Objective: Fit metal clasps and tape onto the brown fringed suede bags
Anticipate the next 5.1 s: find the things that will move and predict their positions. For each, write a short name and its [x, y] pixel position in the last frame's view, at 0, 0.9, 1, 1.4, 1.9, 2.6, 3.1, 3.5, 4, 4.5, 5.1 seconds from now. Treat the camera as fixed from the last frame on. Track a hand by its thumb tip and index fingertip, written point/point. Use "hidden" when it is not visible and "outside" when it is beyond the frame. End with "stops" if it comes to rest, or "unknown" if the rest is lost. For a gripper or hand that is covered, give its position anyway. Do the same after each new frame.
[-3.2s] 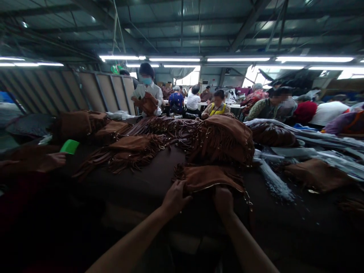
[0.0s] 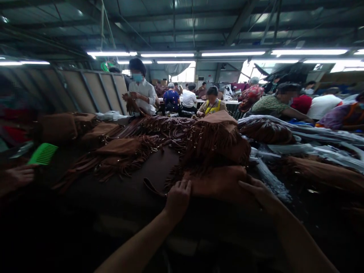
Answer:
brown fringed suede bag: [216, 184] [190, 181] [190, 181] [198, 184] [199, 181] [196, 181] [196, 184] [194, 185] [191, 188] stops
left hand: [187, 191]/[190, 183] [208, 206]/[206, 212] [204, 205]/[202, 211] [166, 201]/[163, 201] unknown
right hand: [239, 180]/[235, 177] [215, 196]/[217, 201] [217, 196]/[219, 200] [230, 193]/[237, 200] [237, 193]/[243, 200] [218, 194]/[218, 185] [220, 201]/[217, 187] [223, 198]/[218, 188] [260, 181]/[259, 184] [257, 169]/[260, 170] [286, 153]/[284, 153]

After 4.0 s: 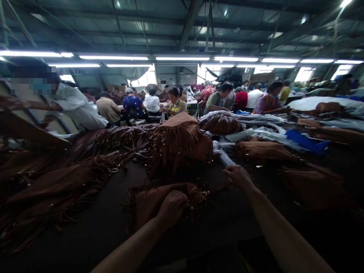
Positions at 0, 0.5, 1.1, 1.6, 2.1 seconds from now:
thin plastic tag fastener: hidden hidden [229, 145] [190, 205] [189, 201]
right hand: [224, 173]/[224, 175] [221, 160]/[223, 161] [235, 144]/[234, 143] [193, 207]/[192, 212] [190, 207]/[188, 205]

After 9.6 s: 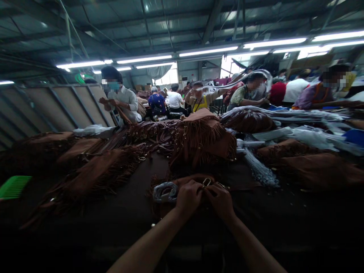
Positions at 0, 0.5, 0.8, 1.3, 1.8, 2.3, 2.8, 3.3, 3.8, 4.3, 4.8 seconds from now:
left hand: [201, 190]/[204, 187] [203, 199]/[204, 187] [203, 192]/[202, 183] [200, 186]/[204, 187] [199, 186]/[204, 187] [202, 185]/[203, 188] [200, 177]/[202, 179] [202, 178]/[203, 180] [203, 178]/[204, 181] [207, 183]/[209, 184] [207, 182]/[208, 184]
right hand: [206, 188]/[204, 190] [209, 188]/[208, 189] [208, 188]/[207, 189] [206, 188]/[204, 189] [205, 187]/[204, 191] [204, 188]/[203, 190] [216, 180]/[213, 177] [217, 177]/[216, 174] [214, 179]/[214, 178] [210, 182]/[210, 181] [210, 182]/[209, 182]

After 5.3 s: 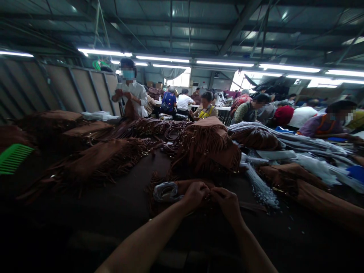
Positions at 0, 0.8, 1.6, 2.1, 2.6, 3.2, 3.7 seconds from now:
brown fringed suede bag: [188, 194] [183, 202] [189, 196] [194, 191] [192, 189] [192, 194] [189, 193]
white-wrapped coiled strap with metal clasp: [166, 191] [180, 189] [229, 228] [190, 220] hidden hidden hidden
left hand: [209, 191]/[209, 194] [178, 189]/[178, 184] [188, 213]/[190, 201] [186, 187]/[188, 183] [178, 207]/[180, 200] [159, 227]/[162, 227] [151, 213]/[153, 215]
right hand: [210, 191]/[209, 191] [201, 197]/[205, 181] [229, 221]/[223, 208] [201, 212]/[199, 210] unknown

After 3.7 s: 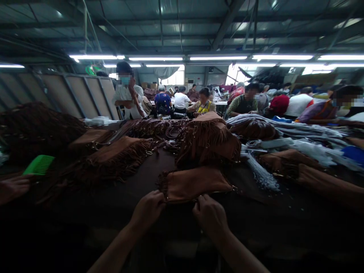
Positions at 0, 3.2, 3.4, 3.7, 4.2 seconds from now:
brown fringed suede bag: [196, 184] [319, 171] stops
brown fringed suede bag: [209, 122] [203, 185] [204, 183] [203, 186] [211, 188]
left hand: [164, 203]/[165, 205] [235, 217]/[232, 220] [204, 205]/[201, 210] [167, 205]/[163, 209] [209, 189]/[210, 189]
right hand: [201, 204]/[199, 206] [221, 190]/[223, 185] [228, 186]/[226, 182] [227, 186]/[225, 184] [236, 187]/[238, 190]

